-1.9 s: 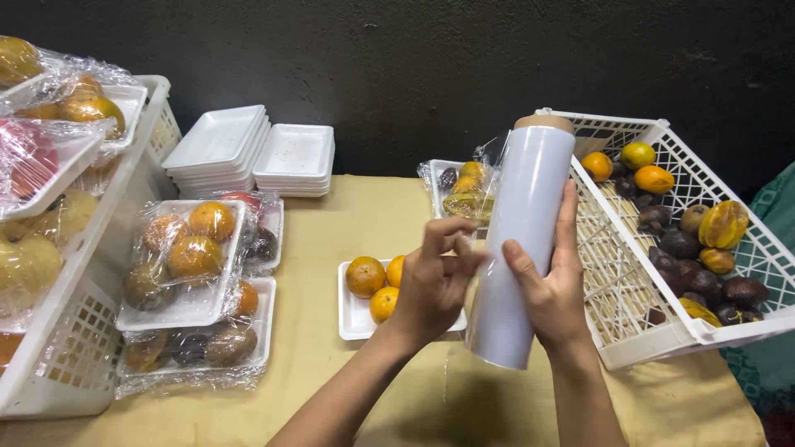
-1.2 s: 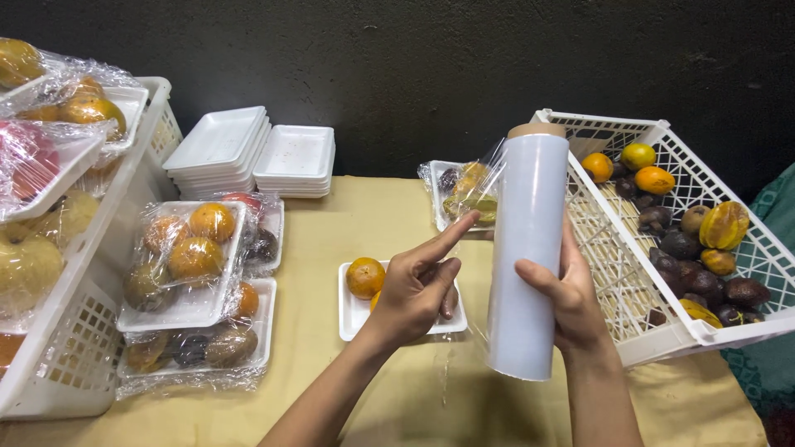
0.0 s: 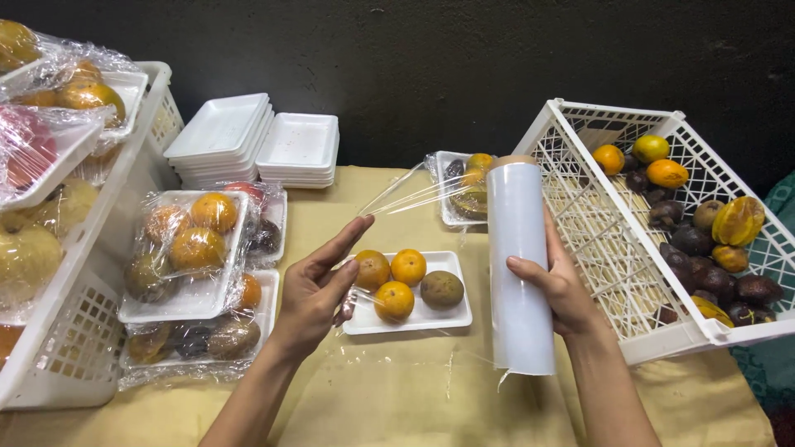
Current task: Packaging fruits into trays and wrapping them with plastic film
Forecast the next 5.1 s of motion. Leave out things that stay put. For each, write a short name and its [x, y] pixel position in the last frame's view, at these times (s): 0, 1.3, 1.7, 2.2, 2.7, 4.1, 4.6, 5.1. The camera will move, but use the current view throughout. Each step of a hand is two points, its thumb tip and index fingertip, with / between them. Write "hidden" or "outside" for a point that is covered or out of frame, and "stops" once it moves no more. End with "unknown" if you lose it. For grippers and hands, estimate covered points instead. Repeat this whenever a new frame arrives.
roll of clear plastic film: [519, 266] [525, 274] [536, 287] [540, 289] [542, 289] [535, 287] [535, 287] [544, 301]
white foam tray with three oranges and a brown fruit: [406, 292] [406, 292] [406, 292] [406, 292] [406, 292] [404, 280] [414, 277] [432, 270]
left hand: [356, 262]/[359, 218] [279, 310]/[292, 254] [284, 315]/[299, 260] [303, 302]/[310, 262] [353, 287]/[338, 234] [364, 279]/[336, 245] [390, 273]/[387, 261] [392, 269]/[395, 259]
right hand: [508, 259]/[539, 195] [510, 273]/[538, 216] [523, 269]/[536, 231] [527, 270]/[539, 234] [521, 281]/[539, 236] [464, 287]/[475, 256] [498, 278]/[504, 242] [550, 288]/[565, 254]

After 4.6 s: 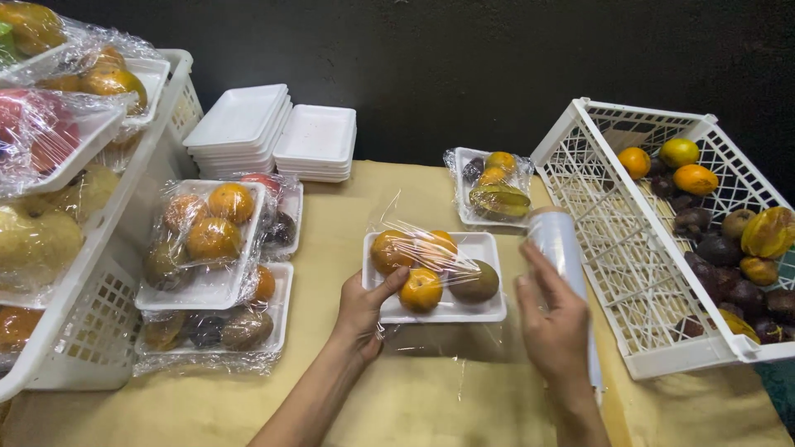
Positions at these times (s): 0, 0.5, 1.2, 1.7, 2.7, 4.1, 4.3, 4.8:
roll of clear plastic film: [565, 286] [566, 306] [438, 365] [438, 365] [444, 371] [378, 300] stops
white foam tray with three oranges and a brown fruit: [434, 277] [450, 269] [453, 276] [448, 278] [436, 272] [502, 301] [492, 307] [490, 305]
left hand: [406, 271]/[404, 258] [409, 267]/[411, 257] [407, 274]/[414, 263] [363, 258]/[420, 250] [408, 267]/[398, 252] [372, 265]/[365, 242] [379, 271]/[368, 246] [368, 271]/[363, 248]
right hand: [518, 281]/[525, 243] [571, 293]/[588, 259] [551, 265]/[478, 262] [500, 278]/[500, 231] [509, 267]/[487, 227] [548, 292]/[537, 263] [529, 293]/[529, 272] [410, 340]/[400, 308]

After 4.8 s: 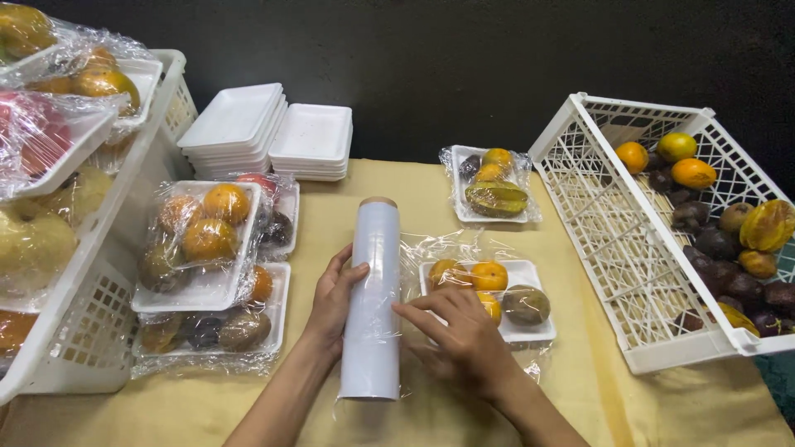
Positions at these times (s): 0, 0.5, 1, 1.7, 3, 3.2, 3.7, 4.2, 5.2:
roll of clear plastic film: [374, 299] [373, 301] [376, 297] [396, 286] [388, 267] [406, 264] [486, 264] [520, 272] [565, 298]
white foam tray with three oranges and a brown fruit: [488, 300] [488, 300] [488, 300] [477, 303] [439, 291] stops
left hand: [364, 268]/[359, 245] [361, 268]/[359, 247] [360, 268]/[362, 243] [380, 252]/[378, 229] [344, 262]/[368, 226] [351, 264]/[382, 223] [424, 290]/[406, 243] [443, 305]/[412, 247] [453, 322]/[416, 250]
right hand: [407, 337]/[396, 305] [461, 303]/[446, 287] [410, 353]/[415, 338] [506, 283]/[540, 262] [383, 254]/[405, 243] [394, 246]/[413, 233] [464, 258]/[476, 240] [499, 267]/[513, 249] [548, 264]/[575, 232]

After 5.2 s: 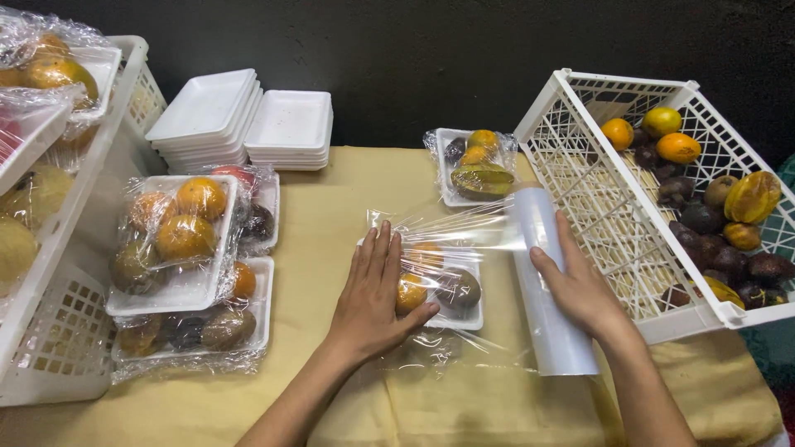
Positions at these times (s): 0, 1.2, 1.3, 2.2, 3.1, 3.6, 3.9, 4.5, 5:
roll of clear plastic film: [550, 281] [548, 286] [547, 281] [544, 281] [568, 295] stops
left hand: [439, 310]/[398, 238] [490, 292]/[470, 242] [488, 287]/[470, 239] [493, 298]/[500, 267] [488, 299]/[501, 265] [486, 304]/[497, 267] [484, 315]/[492, 258] [518, 280]/[548, 287] [523, 278]/[547, 277]
right hand: [533, 247]/[559, 212] [539, 256]/[555, 227] [539, 252]/[554, 224] [538, 252]/[545, 223] [553, 287]/[559, 255] [571, 302]/[568, 271] [566, 304]/[560, 277] [571, 308]/[564, 281] [547, 313]/[543, 295]

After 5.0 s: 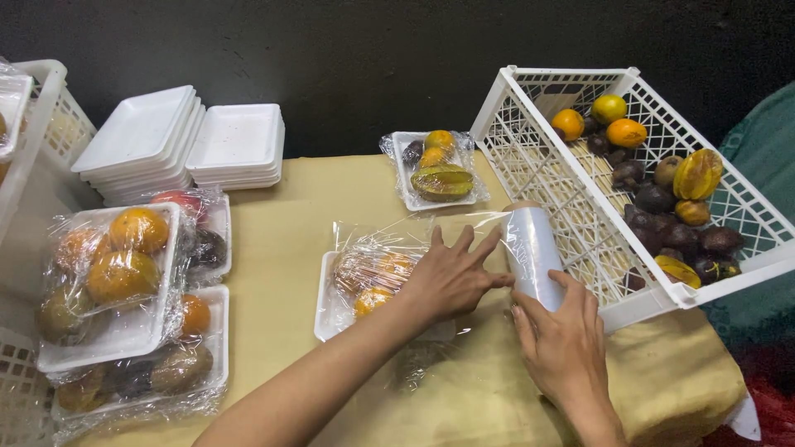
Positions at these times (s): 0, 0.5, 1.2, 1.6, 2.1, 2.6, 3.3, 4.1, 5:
left hand: [491, 282]/[515, 277] [478, 272]/[509, 272] [513, 353]/[515, 351] [518, 360]/[517, 358] [504, 375]/[519, 380] [532, 395]/[550, 383] [504, 262]/[516, 262] [489, 263]/[508, 267] [499, 286]/[517, 293]
right hand: [517, 314]/[512, 297] [539, 307]/[537, 292] [527, 279]/[539, 240] [521, 279]/[535, 241] [518, 280]/[531, 241] [538, 271]/[538, 241] [542, 273]/[544, 240] [548, 276]/[528, 275] [573, 279]/[554, 266]

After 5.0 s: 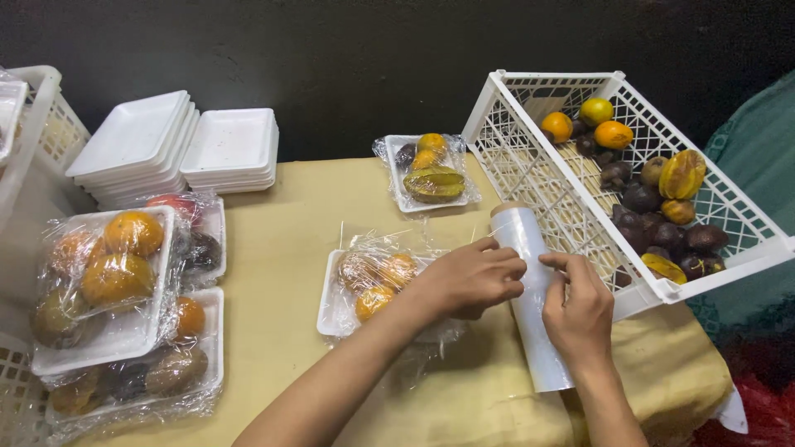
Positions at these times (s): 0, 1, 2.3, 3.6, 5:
left hand: [491, 285]/[508, 291] [519, 314]/[515, 305] [488, 240]/[503, 244] [499, 234]/[503, 238] [487, 236]/[492, 238]
right hand: [562, 276]/[543, 264] [539, 267]/[534, 244] [529, 273]/[520, 247] [528, 275]/[535, 234] [515, 265]/[518, 232]

